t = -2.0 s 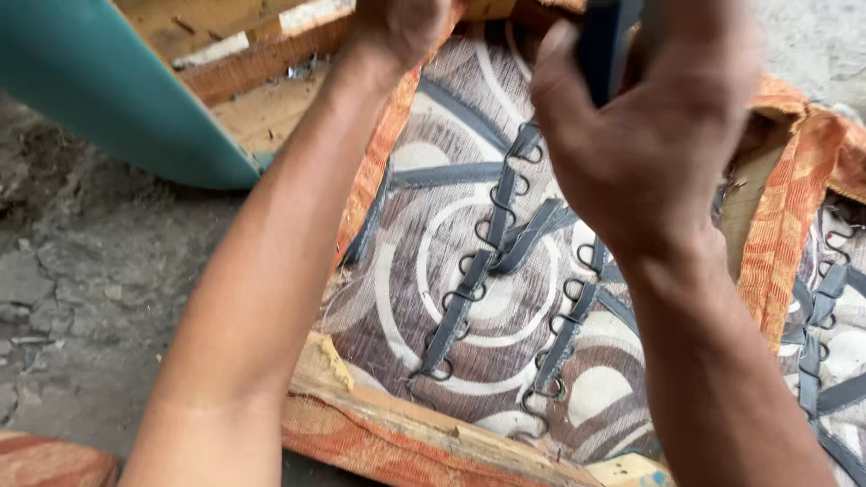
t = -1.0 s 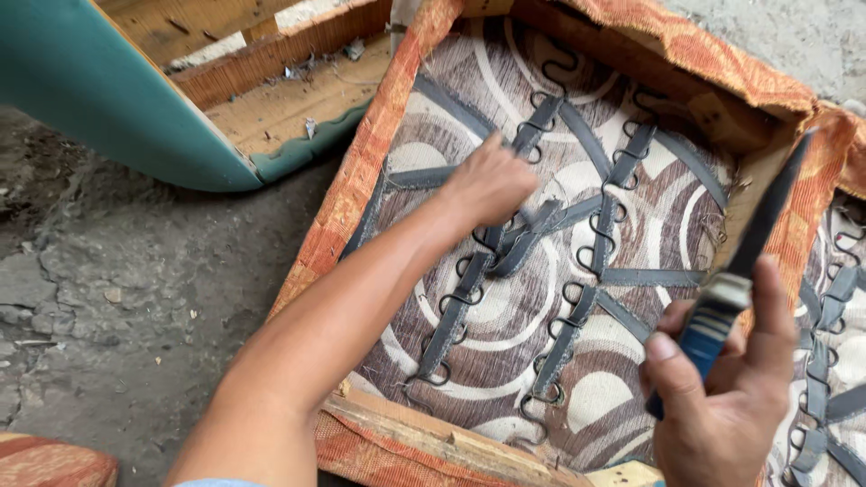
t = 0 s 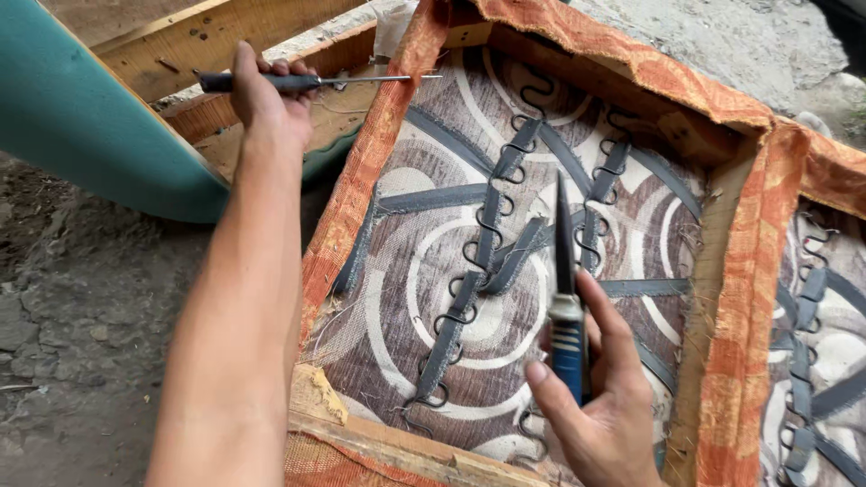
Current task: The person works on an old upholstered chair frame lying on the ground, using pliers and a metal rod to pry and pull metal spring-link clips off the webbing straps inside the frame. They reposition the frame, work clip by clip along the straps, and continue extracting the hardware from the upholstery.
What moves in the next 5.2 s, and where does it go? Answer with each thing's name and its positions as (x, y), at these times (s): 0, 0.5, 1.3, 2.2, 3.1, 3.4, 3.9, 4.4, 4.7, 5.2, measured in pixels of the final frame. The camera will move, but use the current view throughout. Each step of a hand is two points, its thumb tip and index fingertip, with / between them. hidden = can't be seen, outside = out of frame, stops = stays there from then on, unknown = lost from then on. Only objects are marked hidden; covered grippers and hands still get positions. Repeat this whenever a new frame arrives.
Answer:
blue-handled needle-nose pliers: (566, 311) (568, 315) (514, 345) (463, 467) (504, 345) (507, 332) (504, 336) (506, 338) (509, 335) (511, 315)
gray-handled screwdriver: (311, 82) (216, 90) (227, 135) (253, 173) (285, 186) (314, 186) (298, 183) (313, 181) (331, 174) (357, 161)
left hand: (233, 39)/(261, 64) (202, 33)/(227, 112) (279, 71)/(297, 143) (307, 115)/(300, 195) (326, 145)/(320, 185) (351, 131)/(334, 186) (343, 136)/(322, 186) (366, 133)/(332, 182) (382, 124)/(345, 181) (409, 128)/(371, 171)
right hand: (533, 369)/(587, 286) (539, 368)/(589, 295) (484, 397)/(525, 309) outside/(456, 415) (488, 419)/(512, 313) (485, 404)/(519, 296) (480, 401)/(517, 294) (488, 405)/(518, 300) (485, 404)/(520, 295) (491, 386)/(533, 269)

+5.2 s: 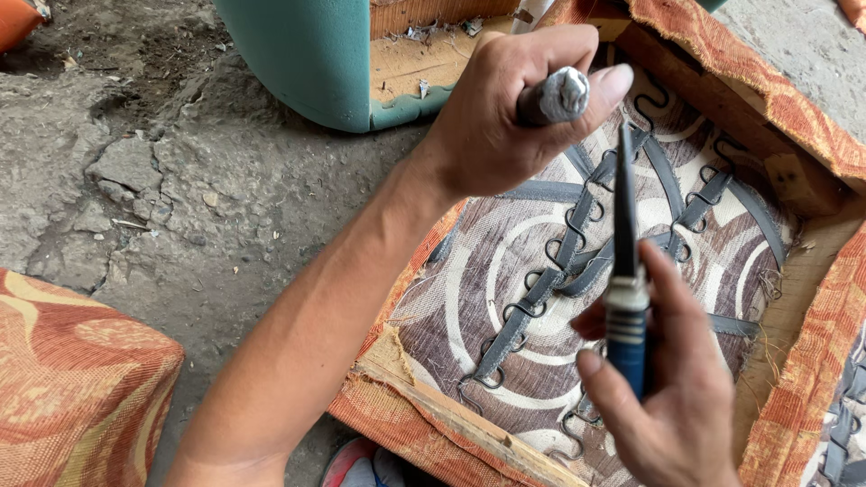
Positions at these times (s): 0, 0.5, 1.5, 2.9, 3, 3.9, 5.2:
blue-handled needle-nose pliers: (626, 292) (576, 130) (662, 244) (240, 213) (194, 209) hidden (588, 229)
gray-handled screwdriver: (548, 103) (456, 140) (364, 177) (404, 135) (373, 139) (370, 140) (349, 123)
left hand: (625, 82)/(551, 118) (582, 136)/(551, 136) (307, 146)/(323, 162) (369, 152)/(363, 157) (370, 159)/(364, 164) (376, 148)/(367, 150) (290, 107)/(313, 114)
right hand: (592, 350)/(658, 256) (634, 237)/(605, 67) (621, 315)/(697, 201) (262, 185)/(244, 165) (242, 197)/(213, 170) (265, 195)/(237, 166) (604, 316)/(595, 197)

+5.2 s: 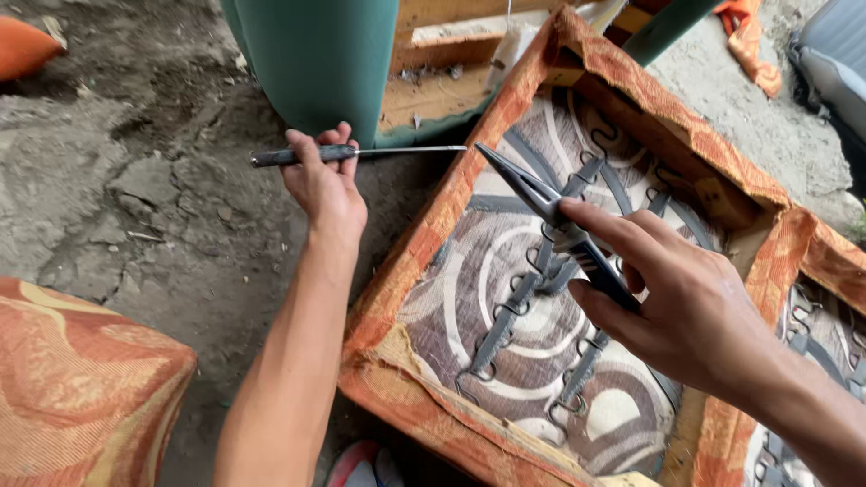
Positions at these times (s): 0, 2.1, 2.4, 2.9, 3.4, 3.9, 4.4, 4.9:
blue-handled needle-nose pliers: (563, 227) hidden hidden (460, 128) (662, 326) (655, 365) (641, 387) (644, 389)
gray-handled screwdriver: (349, 152) (450, 151) (426, 150) (388, 175) (369, 157) (456, 111) (394, 135) (415, 135)
left hand: (298, 136)/(316, 143) (390, 155)/(372, 151) (384, 150)/(367, 143) (335, 157)/(357, 160) (352, 140)/(356, 140) (478, 110)/(470, 111) (383, 124)/(376, 117) (433, 129)/(419, 117)
right hand: (579, 296)/(567, 202) (273, 192)/(277, 177) (318, 201)/(301, 183) (499, 176)/(453, 108) (668, 378)/(666, 309) (653, 411)/(655, 342) (642, 434)/(648, 368) (645, 437)/(651, 372)

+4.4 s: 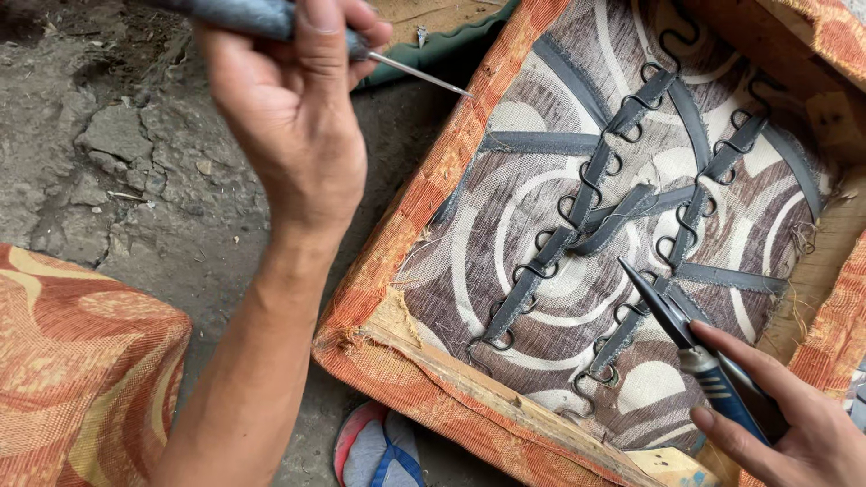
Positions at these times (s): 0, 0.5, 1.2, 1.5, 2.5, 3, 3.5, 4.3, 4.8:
blue-handled needle-nose pliers: (697, 358) (700, 360) (690, 360) (690, 358) outside outside (110, 2) (254, 67) (554, 90)
gray-handled screwdriver: (345, 45) (376, 42) (403, 45) (394, 41) hidden hidden hidden (371, 145) (367, 118)
left hand: (318, 26)/(318, 18) (399, 29)/(382, 13) (422, 26)/(403, 4) (412, 25)/(394, 8) (412, 81)/(381, 58) (415, 82)/(377, 61) (417, 104)/(397, 95) (328, 127)/(340, 128) (330, 98)/(344, 103)
right hand: (691, 413)/(708, 337) (694, 415)/(712, 340) (687, 414)/(696, 338) (688, 413)/(694, 334) outside outside (145, 30)/outside (366, 80)/(225, 26) (624, 166)/(568, 59)

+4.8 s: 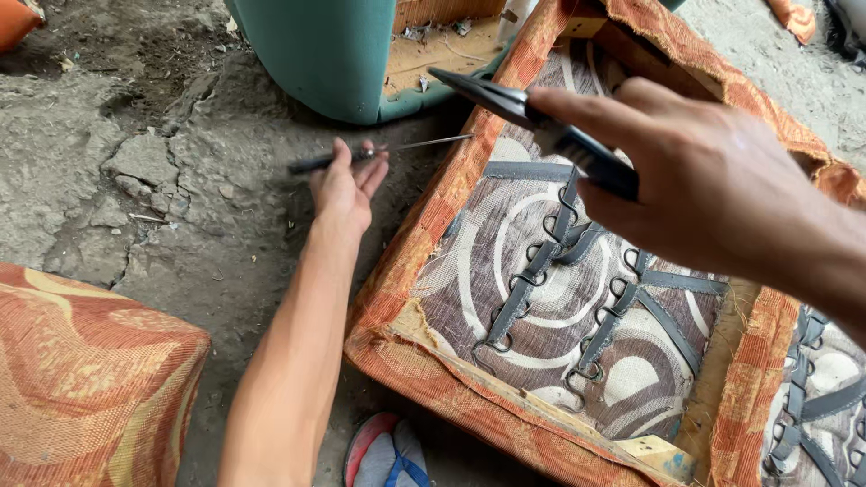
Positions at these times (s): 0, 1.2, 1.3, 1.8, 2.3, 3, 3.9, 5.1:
blue-handled needle-nose pliers: (548, 129) (301, 170) (228, 176) (28, 196) (102, 178) (349, 73) (316, 108) (571, 310)
gray-handled screwdriver: (372, 152) (342, 182) (281, 185) (195, 221) (247, 202) (414, 120) (338, 163) (362, 140)
left hand: (341, 134)/(352, 139) (404, 153)/(397, 145) (418, 166)/(406, 152) (434, 186)/(422, 167) (437, 168)/(422, 145) (438, 120)/(425, 110) (322, 154)/(322, 150) (357, 120)/(335, 108)
right hand: (602, 184)/(558, 106) (429, 195)/(318, 117) (417, 190)/(297, 114) (342, 178)/(215, 134) (290, 170)/(171, 129) (467, 135)/(390, 62) (444, 163)/(325, 97) (569, 349)/(567, 301)

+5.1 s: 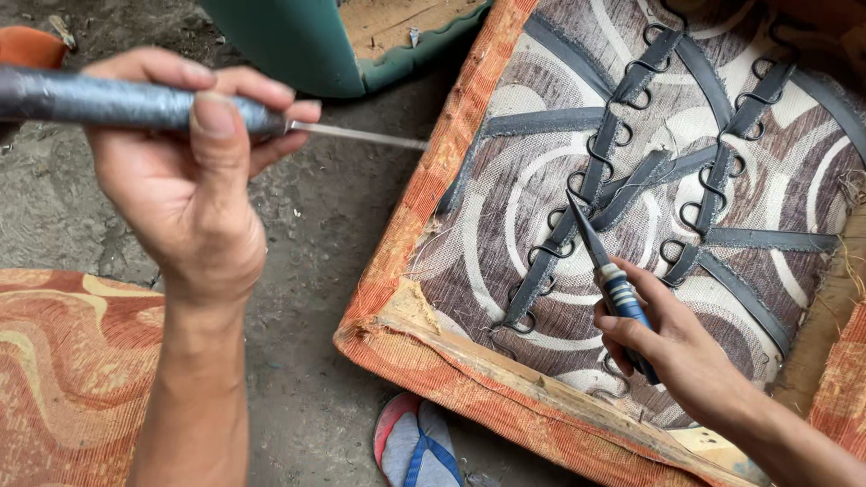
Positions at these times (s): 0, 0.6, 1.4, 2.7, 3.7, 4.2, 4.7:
blue-handled needle-nose pliers: (610, 277) (551, 183) (542, 126) (514, 155) (527, 126) (559, 113) (536, 121)
gray-handled screwdriver: (257, 119) (373, 163) (398, 174) (401, 172) stops
left hand: (231, 97)/(220, 85) (392, 166)/(379, 151) (424, 160)/(403, 148) (419, 166)/(406, 159) (422, 162)/(410, 151) (425, 163)/(409, 154) (420, 168)/(409, 165)
right hand: (605, 324)/(609, 266) (550, 240)/(547, 176) (578, 152)/(546, 91) (522, 142)/(493, 156) (557, 109)/(543, 100) (558, 151)/(557, 151) (541, 159)/(539, 150)

